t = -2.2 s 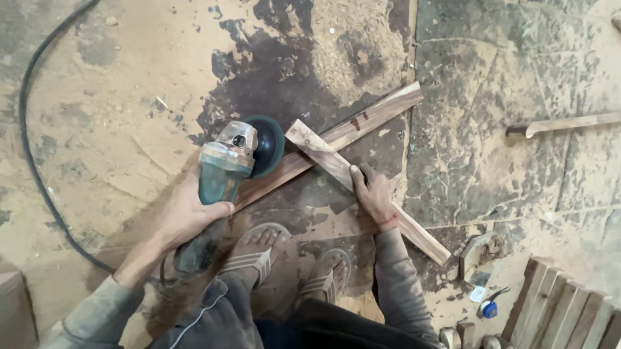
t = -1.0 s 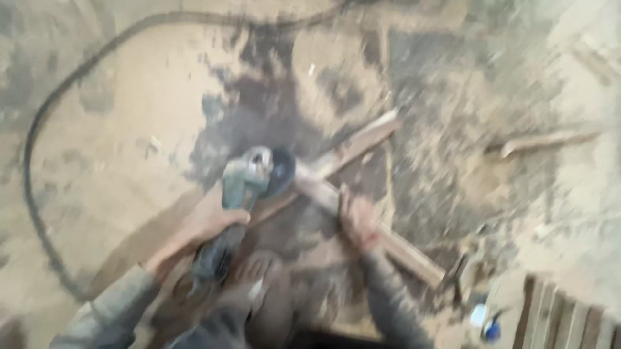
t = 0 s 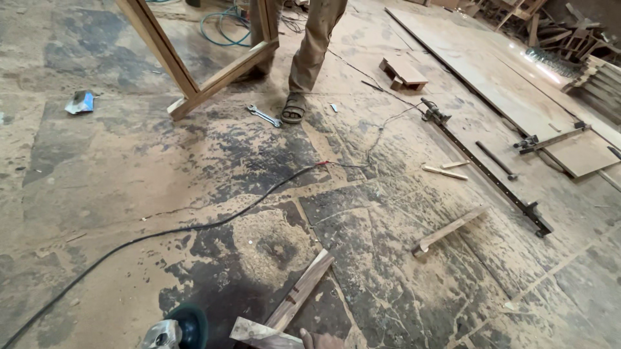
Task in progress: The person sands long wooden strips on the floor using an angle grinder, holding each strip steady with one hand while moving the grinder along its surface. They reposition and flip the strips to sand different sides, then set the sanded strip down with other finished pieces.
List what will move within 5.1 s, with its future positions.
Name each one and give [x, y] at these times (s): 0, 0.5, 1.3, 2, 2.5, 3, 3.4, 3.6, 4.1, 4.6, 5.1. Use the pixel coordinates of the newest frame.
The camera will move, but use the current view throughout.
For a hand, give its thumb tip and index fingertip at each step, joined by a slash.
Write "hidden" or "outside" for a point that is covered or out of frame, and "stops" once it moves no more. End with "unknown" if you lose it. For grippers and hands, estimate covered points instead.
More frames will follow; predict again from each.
wooden strip with curved end: [270, 336] [271, 337] outside outside outside outside outside outside outside outside outside
right hand: [289, 317]/[298, 321] [291, 319]/[298, 326] [297, 329]/[302, 340] [298, 330]/[303, 342] [300, 330]/[305, 344] [297, 330]/[302, 339] [297, 327]/[304, 338] [299, 326]/[307, 337] [317, 321]/[322, 339] [324, 324]/[330, 339] [360, 324]/[355, 335]

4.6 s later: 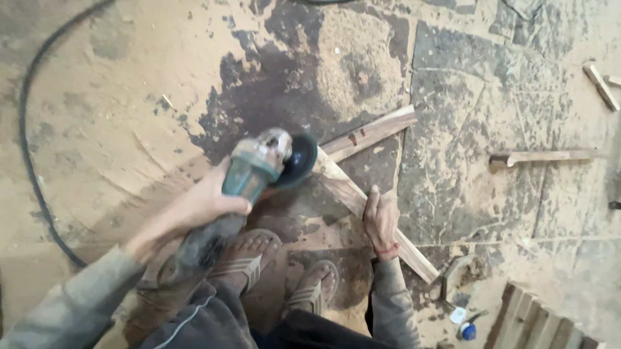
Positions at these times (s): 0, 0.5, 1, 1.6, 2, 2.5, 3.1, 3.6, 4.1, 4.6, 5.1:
teal angle grinder: [247, 184] [240, 205] [246, 203] [234, 183] [245, 183] [251, 177] [276, 181] [318, 212] [263, 186] [284, 195] [301, 195]
wooden strip with curved end: [373, 212] [389, 216] [378, 217] [364, 204] [365, 206] [368, 211] [368, 211] [361, 206] [365, 211] [363, 209] [360, 209]
left hand: [246, 208]/[247, 165] [235, 237]/[237, 184] [249, 231]/[240, 172] [235, 197]/[240, 181] [251, 195]/[253, 168] [258, 197]/[245, 158] [269, 213]/[251, 158] [294, 244]/[296, 189] [256, 220]/[241, 162] [272, 232]/[263, 176] [283, 233]/[278, 174]
right hand: [375, 181]/[369, 193] [408, 199]/[391, 200] [384, 194]/[376, 198] [357, 162]/[355, 186] [354, 167]/[352, 180] [355, 166]/[351, 184] [370, 165]/[361, 178] [406, 179]/[388, 174] [375, 163]/[361, 182] [375, 165]/[362, 183] [372, 165]/[364, 187]

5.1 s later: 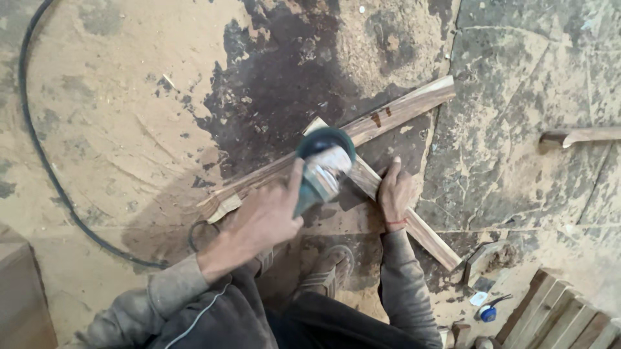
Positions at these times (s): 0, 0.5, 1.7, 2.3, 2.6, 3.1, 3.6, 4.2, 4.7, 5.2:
teal angle grinder: [316, 180] [229, 174] [295, 193] [250, 170] [255, 168] [299, 181] [302, 175] [326, 201] [285, 179] [271, 160]
wooden strip with curved end: [382, 194] [386, 194] [394, 198] [393, 203] [395, 201] [393, 201] [392, 205] [384, 196] stops
left hand: [297, 221]/[292, 157] [234, 190]/[236, 161] [274, 235]/[266, 161] [247, 186]/[263, 174] [251, 192]/[264, 159] [280, 222]/[271, 154] [289, 214]/[280, 152] [305, 234]/[307, 174] [276, 217]/[263, 155] [263, 199]/[243, 137]
right hand: [398, 146]/[388, 168] [402, 151]/[392, 177] [412, 153]/[397, 177] [417, 165]/[404, 191] [420, 163]/[404, 188] [408, 151]/[392, 173] [420, 150]/[390, 165] [437, 161]/[405, 157] [422, 154]/[391, 161] [386, 150]/[382, 170]

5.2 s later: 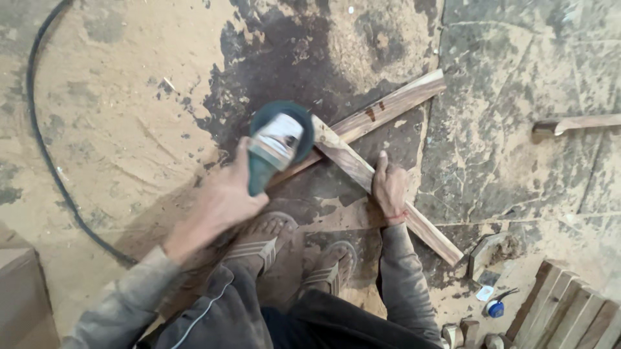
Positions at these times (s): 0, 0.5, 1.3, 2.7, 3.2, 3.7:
teal angle grinder: [269, 157] [249, 182] [258, 182] [285, 177] [230, 153] [157, 120]
wooden strip with curved end: [380, 188] [405, 197] [400, 193] [397, 203] [400, 187] [367, 170]
left hand: [262, 195]/[241, 135] [241, 190]/[261, 183] [259, 204]/[271, 168] [265, 220]/[254, 151] unknown
right hand: [381, 144]/[378, 165] [428, 168]/[410, 189] [413, 156]/[400, 180] [392, 141]/[400, 149] [452, 209]/[464, 200] [437, 238]/[471, 231]

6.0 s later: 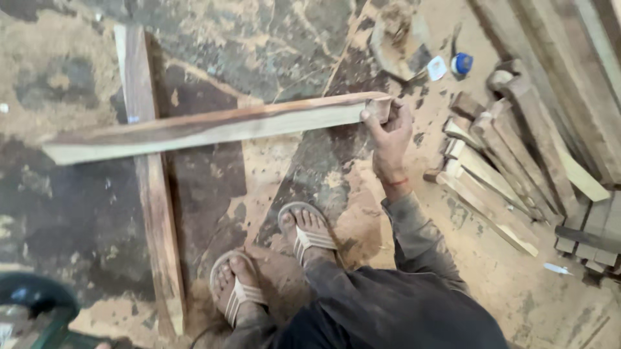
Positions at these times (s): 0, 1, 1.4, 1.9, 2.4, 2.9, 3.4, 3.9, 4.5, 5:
teal angle grinder: hidden outside outside [94, 323] [122, 305] [150, 267] [158, 259] [163, 282] [138, 315] outside
wooden strip with curved end: [223, 129] [395, 34] [290, 146] [280, 148] [263, 153] [267, 156] [266, 154] [270, 152] [281, 149] [268, 158]

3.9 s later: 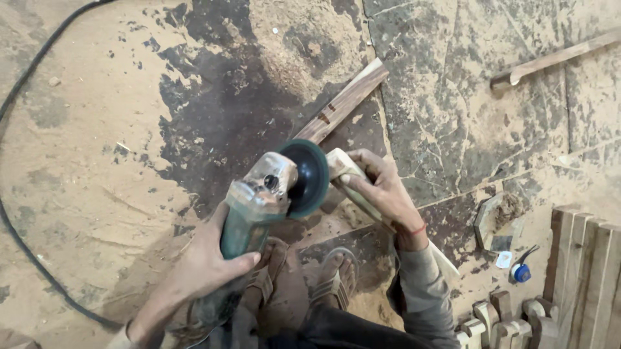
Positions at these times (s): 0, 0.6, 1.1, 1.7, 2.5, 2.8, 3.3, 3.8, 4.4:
teal angle grinder: [252, 221] [208, 224] [152, 215] [144, 204] hidden hidden [163, 171] [147, 213] [173, 202]
wooden strip with curved end: [388, 210] [388, 213] [365, 208] [346, 203] [517, 134] stops
two-tone wooden strip with curved end: outside outside outside outside outside outside outside [344, 211] [337, 209]
left hand: [254, 256]/[239, 203] [210, 254]/[203, 205] [167, 243]/[153, 212] [168, 237]/[157, 203] [263, 248]/[256, 223] [261, 257]/[253, 233] [258, 258]/[247, 236] [167, 242]/[146, 214] [193, 232]/[160, 196]
right hand: [344, 179]/[339, 161] [335, 166]/[331, 149] [302, 155]/[306, 133] [400, 254]/[412, 249] [588, 183]/[603, 173] [482, 311]/[499, 309] [435, 305]/[451, 301] [317, 175]/[323, 149] [331, 217]/[347, 188]

